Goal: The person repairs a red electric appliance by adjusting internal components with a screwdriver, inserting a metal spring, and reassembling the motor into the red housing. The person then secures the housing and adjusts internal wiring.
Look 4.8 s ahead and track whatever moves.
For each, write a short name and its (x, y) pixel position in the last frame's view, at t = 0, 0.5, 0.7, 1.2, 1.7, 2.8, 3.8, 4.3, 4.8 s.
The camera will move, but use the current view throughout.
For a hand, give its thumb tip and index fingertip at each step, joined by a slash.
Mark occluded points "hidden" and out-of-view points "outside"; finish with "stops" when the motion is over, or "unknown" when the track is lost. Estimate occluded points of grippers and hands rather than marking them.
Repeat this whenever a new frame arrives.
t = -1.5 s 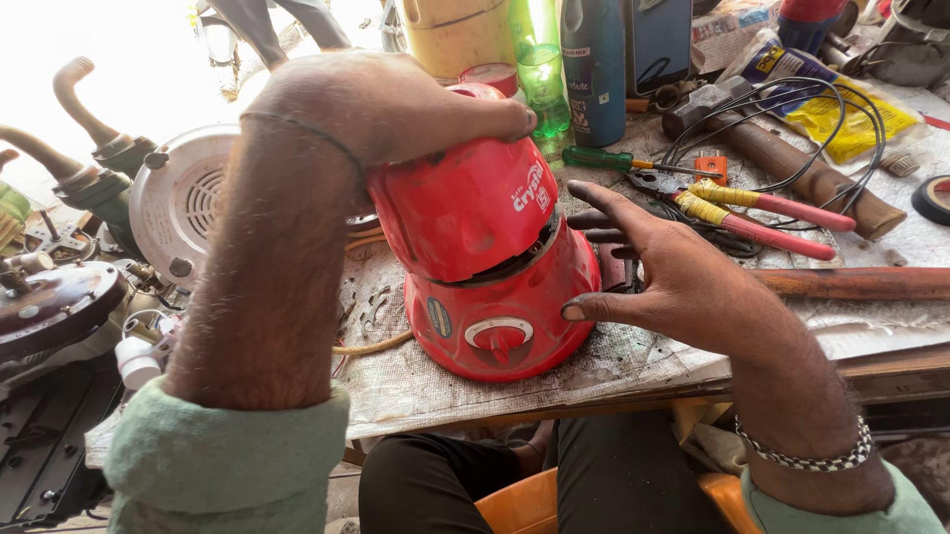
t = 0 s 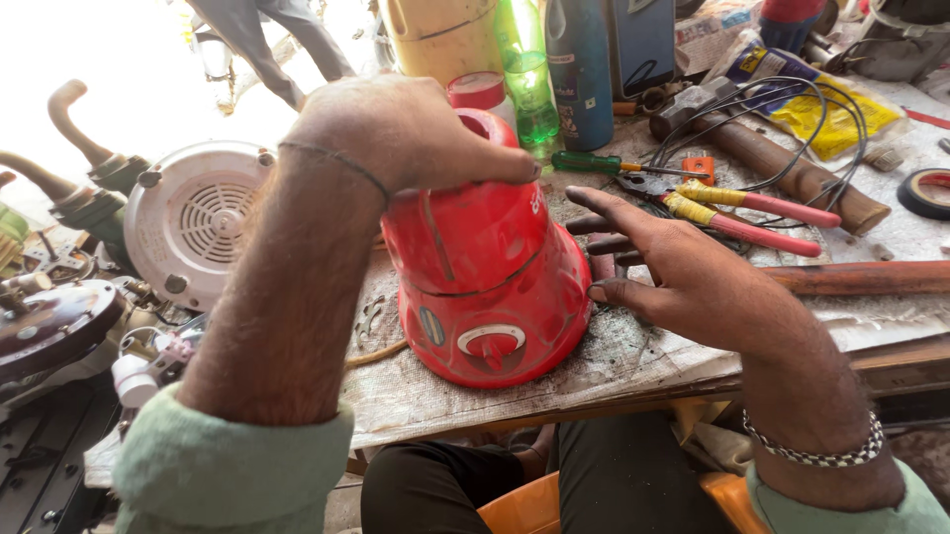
red mixer top cover: (465, 208) (463, 212) (462, 214) (454, 219) (439, 210) (404, 335) (396, 373) (397, 360) (402, 375)
red mixer base with motor: (494, 316) (494, 316) (494, 316) (494, 316) (494, 316) (436, 206) (374, 247) (373, 247) (366, 252)
left hand: (529, 177)/(432, 153) (528, 194)/(446, 122) (520, 190)/(431, 108) (503, 195)/(414, 105) (476, 178)/(401, 115) (419, 374)/(364, 298) (430, 375)/(345, 311) (425, 363)/(348, 308) (433, 375)/(346, 318)
right hand: (595, 293)/(573, 182) (593, 293)/(575, 191) (596, 297)/(592, 259) (588, 305)/(582, 271) (600, 261)/(580, 273) (381, 229)/(407, 198) (272, 357)/(292, 302) (265, 291)/(288, 255) (314, 351)/(328, 292)

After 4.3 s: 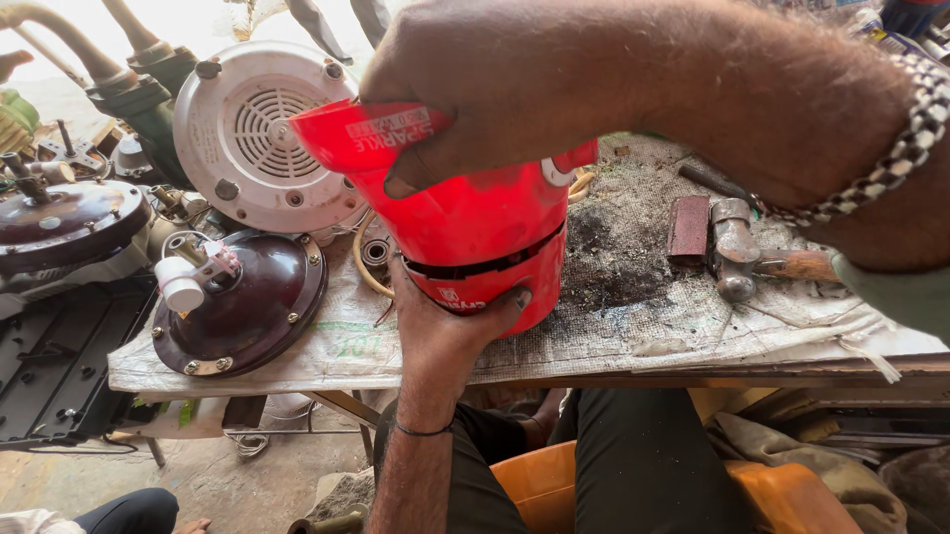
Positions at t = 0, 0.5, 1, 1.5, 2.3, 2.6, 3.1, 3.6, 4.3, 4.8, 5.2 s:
red mixer top cover: (490, 294) (490, 311) (488, 308) (474, 330) hidden hidden hidden hidden (443, 197) (512, 177) (497, 134)
red mixer base with motor: (463, 175) (461, 178) (461, 178) (485, 181) (518, 215) (510, 218) (523, 216) (510, 215) (662, 108) (561, 269) (559, 261)
left hand: (526, 300)/(439, 233) (527, 314)/(434, 244) (530, 317)/(427, 237) (535, 342)/(443, 256) (549, 372)/(492, 280) (538, 371)/(497, 290) (554, 377)/(495, 270) (540, 364)/(499, 288) (504, 255)/(414, 80) (726, 55)/(572, 43) (564, 152)/(532, 16)
right hand: (402, 183)/(423, 149) (456, 255)/(476, 193) (458, 262)/(466, 198) (515, 324)/(527, 267) (561, 404)/(599, 370) (553, 408)/(596, 377) (571, 415)/(602, 374) (542, 410)/(585, 369) (771, 138)/(722, 134) (669, 211)/(622, 197) (625, 268)/(640, 265)

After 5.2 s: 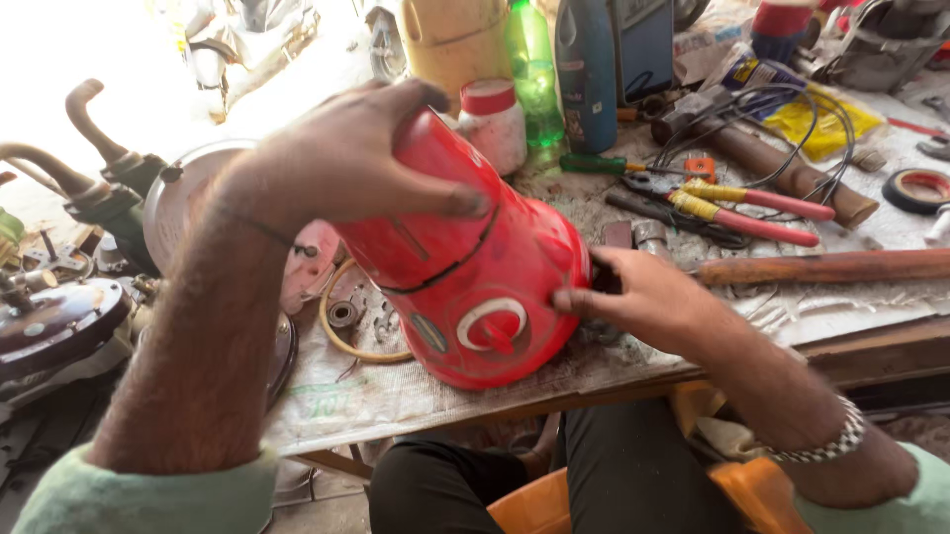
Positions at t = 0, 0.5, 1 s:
red mixer top cover: (413, 205) (464, 171) (368, 157)
left hand: (465, 215)/(430, 105) (504, 184)/(472, 61) (401, 160)/(364, 39)
right hand: (550, 299)/(571, 292) (555, 307)/(563, 206) (492, 248)/(468, 173)

